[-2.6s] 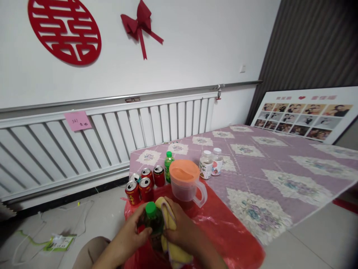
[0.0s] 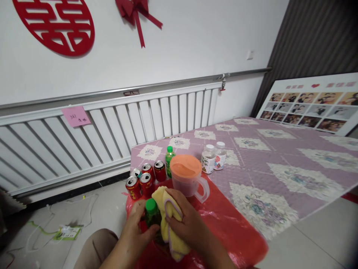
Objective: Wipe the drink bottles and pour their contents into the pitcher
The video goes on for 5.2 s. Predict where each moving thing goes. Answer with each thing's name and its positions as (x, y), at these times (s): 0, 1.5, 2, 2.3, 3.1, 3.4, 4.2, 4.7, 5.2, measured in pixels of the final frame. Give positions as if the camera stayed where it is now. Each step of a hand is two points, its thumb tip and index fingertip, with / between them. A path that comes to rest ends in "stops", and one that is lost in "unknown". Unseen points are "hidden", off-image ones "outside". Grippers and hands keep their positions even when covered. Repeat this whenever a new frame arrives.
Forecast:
yellow cloth with purple trim: (170, 223) (174, 226) (173, 226) (178, 234) (160, 242) (173, 232) (177, 234) (171, 229) (170, 227)
right hand: (171, 216)/(164, 190) (172, 218)/(165, 194) (172, 218)/(167, 193) (175, 223)/(165, 200) (165, 254)/(158, 232) (172, 219)/(169, 199) (173, 220)/(168, 200) (171, 219)/(168, 199) (170, 219)/(167, 199)

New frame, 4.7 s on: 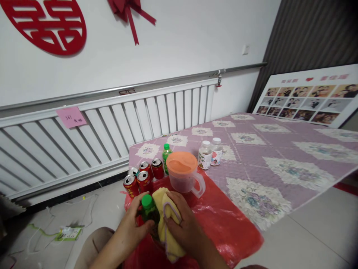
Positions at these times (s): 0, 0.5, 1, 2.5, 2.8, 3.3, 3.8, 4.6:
yellow cloth with purple trim: (168, 223) (166, 222) (174, 231) (172, 231) (167, 222) (171, 229) (164, 220) (162, 222)
right hand: (168, 214)/(164, 195) (166, 214)/(163, 195) (168, 218)/(162, 199) (166, 217)/(161, 199) (169, 213)/(167, 193) (166, 217)/(162, 199) (163, 215)/(160, 196) (162, 220)/(159, 200)

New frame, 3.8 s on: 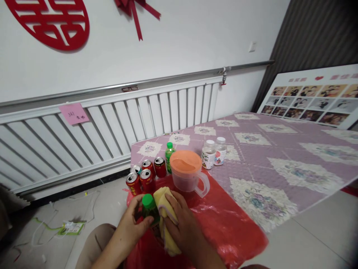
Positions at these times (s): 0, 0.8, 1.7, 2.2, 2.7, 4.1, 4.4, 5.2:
yellow cloth with purple trim: (168, 220) (166, 222) (171, 227) (170, 225) (174, 232) (175, 231) (173, 223) (171, 223)
left hand: (152, 215)/(148, 196) (152, 217)/(149, 196) (151, 221)/(152, 198) (154, 219)/(153, 200) (150, 224)/(152, 200) stops
right hand: (167, 214)/(164, 195) (166, 219)/(163, 199) (168, 215)/(163, 197) (169, 216)/(166, 196) (167, 218)/(161, 202) (168, 213)/(160, 202) (172, 211)/(168, 193) (171, 215)/(169, 196)

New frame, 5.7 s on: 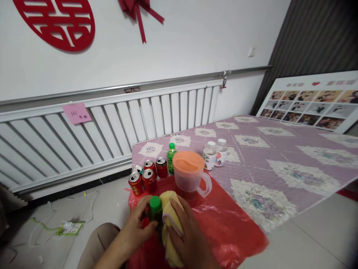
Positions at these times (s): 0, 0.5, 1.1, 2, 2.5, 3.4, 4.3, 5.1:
yellow cloth with purple trim: (172, 226) (162, 246) (150, 195) (168, 230) (167, 235) (169, 239) (167, 239) (162, 238)
left hand: (154, 222)/(157, 199) (158, 220)/(159, 199) (156, 220)/(159, 199) (155, 219)/(154, 199) (146, 225)/(156, 198) unknown
right hand: (172, 222)/(171, 201) (169, 256)/(166, 229) (165, 202)/(149, 189) (173, 221)/(167, 199) (171, 226)/(173, 203) (172, 233)/(174, 207) (169, 228)/(172, 202) (165, 226)/(169, 201)

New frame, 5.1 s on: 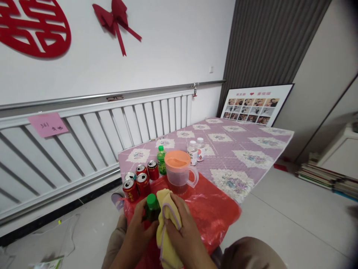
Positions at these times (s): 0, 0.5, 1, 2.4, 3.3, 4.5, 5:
yellow cloth with purple trim: (168, 226) (172, 234) (165, 225) (170, 229) (168, 226) stops

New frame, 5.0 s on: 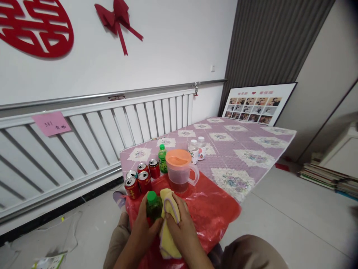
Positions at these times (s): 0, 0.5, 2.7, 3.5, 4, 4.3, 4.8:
yellow cloth with purple trim: (169, 223) (166, 212) (171, 227) (171, 210) (171, 221) (170, 218) (175, 235)
right hand: (171, 213)/(172, 193) (164, 199)/(161, 183) (174, 218)/(173, 199) (168, 199)/(158, 186) (171, 208)/(166, 191) (170, 206)/(164, 189) (172, 217)/(168, 199)

